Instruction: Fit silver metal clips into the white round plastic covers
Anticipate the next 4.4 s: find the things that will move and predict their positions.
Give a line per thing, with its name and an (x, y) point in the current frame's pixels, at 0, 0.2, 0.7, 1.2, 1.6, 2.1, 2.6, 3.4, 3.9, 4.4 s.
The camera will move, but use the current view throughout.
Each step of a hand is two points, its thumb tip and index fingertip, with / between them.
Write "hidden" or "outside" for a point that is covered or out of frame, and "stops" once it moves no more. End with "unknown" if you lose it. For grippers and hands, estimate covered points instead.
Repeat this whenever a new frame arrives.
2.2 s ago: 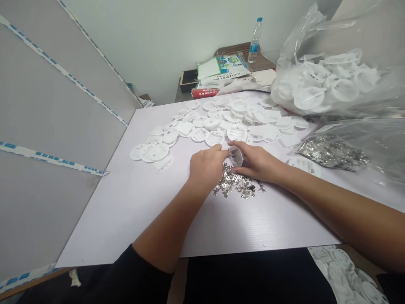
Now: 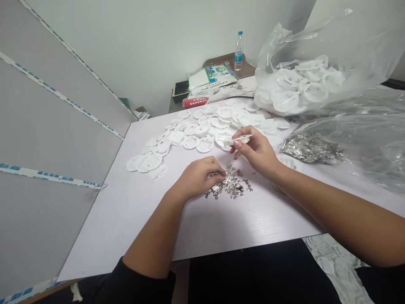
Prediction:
white round plastic cover: (239, 139) (233, 143) (231, 146) (225, 158) (224, 164) (225, 162) (227, 158) (229, 161) stops
thin dark metal tool: (214, 174) (217, 178) (214, 172) (207, 159) (207, 158) (206, 160) (204, 153) stops
left hand: (224, 178)/(226, 177) (224, 183)/(226, 183) (220, 175)/(221, 177) (215, 159)/(212, 162) (215, 163)/(212, 167) (215, 161)/(215, 161) (219, 160)/(210, 159) (218, 165)/(212, 164) (218, 167)/(211, 165) (218, 169)/(210, 167)
right hand: (230, 143)/(235, 140) (229, 150)/(230, 140) (231, 154)/(227, 141) (229, 163)/(220, 149) (228, 164)/(217, 157) (228, 165)/(220, 155) (229, 165)/(223, 150) (228, 168)/(225, 152) (227, 170)/(224, 153) (225, 173)/(223, 155)

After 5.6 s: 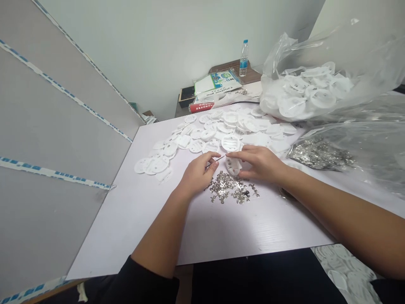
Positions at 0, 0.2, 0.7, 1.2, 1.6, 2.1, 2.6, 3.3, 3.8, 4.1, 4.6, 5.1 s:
white round plastic cover: (233, 165) (233, 166) (233, 166) (233, 166) (234, 168) (234, 168) (233, 155) (234, 162) (238, 167) stops
thin dark metal tool: (215, 161) (222, 168) hidden hidden hidden hidden (212, 162) (215, 159) (219, 162) (218, 162) (215, 160) (212, 162)
left hand: (216, 162)/(221, 158) (217, 169)/(226, 167) (217, 170)/(227, 167) (215, 170)/(225, 171) (211, 175)/(224, 173) (213, 174)/(226, 172) (224, 162)/(225, 157) (228, 163)/(222, 167) (233, 165)/(227, 169) (231, 165)/(226, 168) (230, 163)/(224, 168) (229, 168)/(225, 172)
right hand: (236, 170)/(226, 156) (237, 171)/(226, 156) (236, 169)/(224, 152) (236, 170)/(223, 155) (236, 170)/(225, 162) (236, 171)/(227, 162) (233, 157)/(236, 155) (231, 159)/(233, 163) (232, 164)/(229, 156) (232, 163)/(228, 155) (231, 162)/(224, 153) (234, 172)/(223, 160)

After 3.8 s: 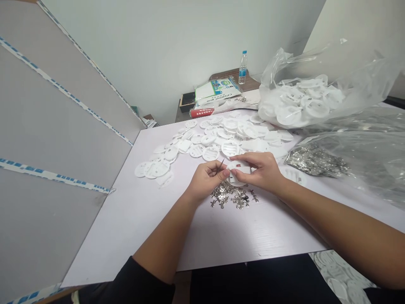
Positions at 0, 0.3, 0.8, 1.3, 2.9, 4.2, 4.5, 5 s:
white round plastic cover: (238, 172) (238, 173) (236, 172) (237, 174) (292, 176) stops
white round plastic cover: hidden hidden hidden hidden hidden (238, 146) (242, 153) (237, 160)
thin dark metal tool: (220, 167) (219, 167) (216, 165) (213, 167) (207, 161) (222, 177) (215, 166) (213, 162)
left hand: (233, 170)/(227, 174) (232, 170)/(227, 174) (230, 169)/(225, 173) (230, 173)/(225, 177) (213, 158)/(216, 163) (226, 178)/(228, 180) (220, 165)/(221, 167) (219, 164)/(223, 164)
right hand: (233, 170)/(230, 162) (233, 168)/(228, 161) (232, 167)/(224, 158) (234, 177)/(224, 165) (299, 85)/(306, 79) (243, 138)/(239, 138) (237, 151)/(238, 146) (231, 160)/(234, 155)

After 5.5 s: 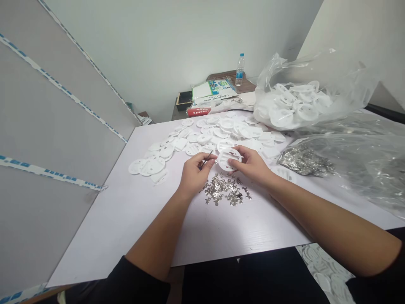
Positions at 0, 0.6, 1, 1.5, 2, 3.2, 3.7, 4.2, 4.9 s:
thin dark metal tool: (206, 160) (205, 159) (205, 159) (203, 162) (204, 164) (206, 164) (212, 161) (220, 166) (221, 163)
left hand: (213, 161)/(216, 159) (214, 160)/(215, 159) (214, 160)/(215, 159) (215, 160)/(211, 157) (215, 162)/(211, 156) (217, 160)/(216, 158) (212, 163)/(217, 161) (213, 170)/(222, 166) (213, 168)/(222, 165)
right hand: (225, 161)/(227, 155) (229, 154)/(224, 151) (226, 157)/(227, 156) (226, 160)/(233, 144) (225, 163)/(231, 159) (221, 167)/(220, 156) (229, 168)/(224, 158) (231, 167)/(223, 160) (231, 163)/(230, 159)

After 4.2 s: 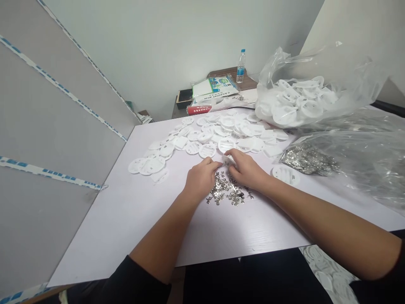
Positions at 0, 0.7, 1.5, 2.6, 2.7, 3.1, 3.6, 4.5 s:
thin dark metal tool: (221, 165) (222, 162) (221, 158) (221, 159) (221, 156) (219, 158) (221, 162) hidden
left hand: (214, 169)/(223, 165) (214, 167)/(223, 164) (214, 162)/(222, 157) (214, 163)/(222, 158) (214, 163)/(222, 158) (212, 162)/(219, 159) (213, 165)/(219, 164) (207, 171)/(216, 172)
right hand: (233, 166)/(225, 159) (233, 162)/(232, 157) (230, 161)/(229, 155) (223, 173)/(226, 149) (223, 172)/(226, 149) (224, 172)/(225, 149) (225, 174)/(221, 155) (224, 176)/(220, 158)

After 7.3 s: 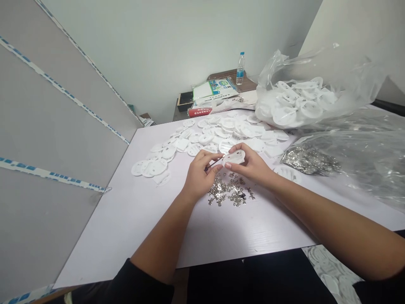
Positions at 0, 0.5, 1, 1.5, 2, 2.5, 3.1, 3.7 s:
white round plastic cover: (231, 159) (227, 155) (227, 157) (227, 158) (235, 147) (232, 149) (228, 159) (225, 167)
thin dark metal tool: (214, 163) (210, 160) (204, 167) (203, 166) (208, 163) (206, 164) (205, 164) (208, 167)
left hand: (221, 165)/(223, 156) (223, 161)/(217, 162) (224, 168)/(217, 164) (221, 168)/(216, 165) (220, 169)/(219, 167) (224, 188)/(226, 190) (217, 161)/(216, 163) (214, 163)/(215, 164)
right hand: (223, 166)/(229, 154) (230, 155)/(227, 170) (230, 156)/(227, 172) (228, 159)/(228, 169) (235, 149)/(231, 155) (231, 155)/(227, 148) (230, 165)/(225, 156) (231, 171)/(224, 167)

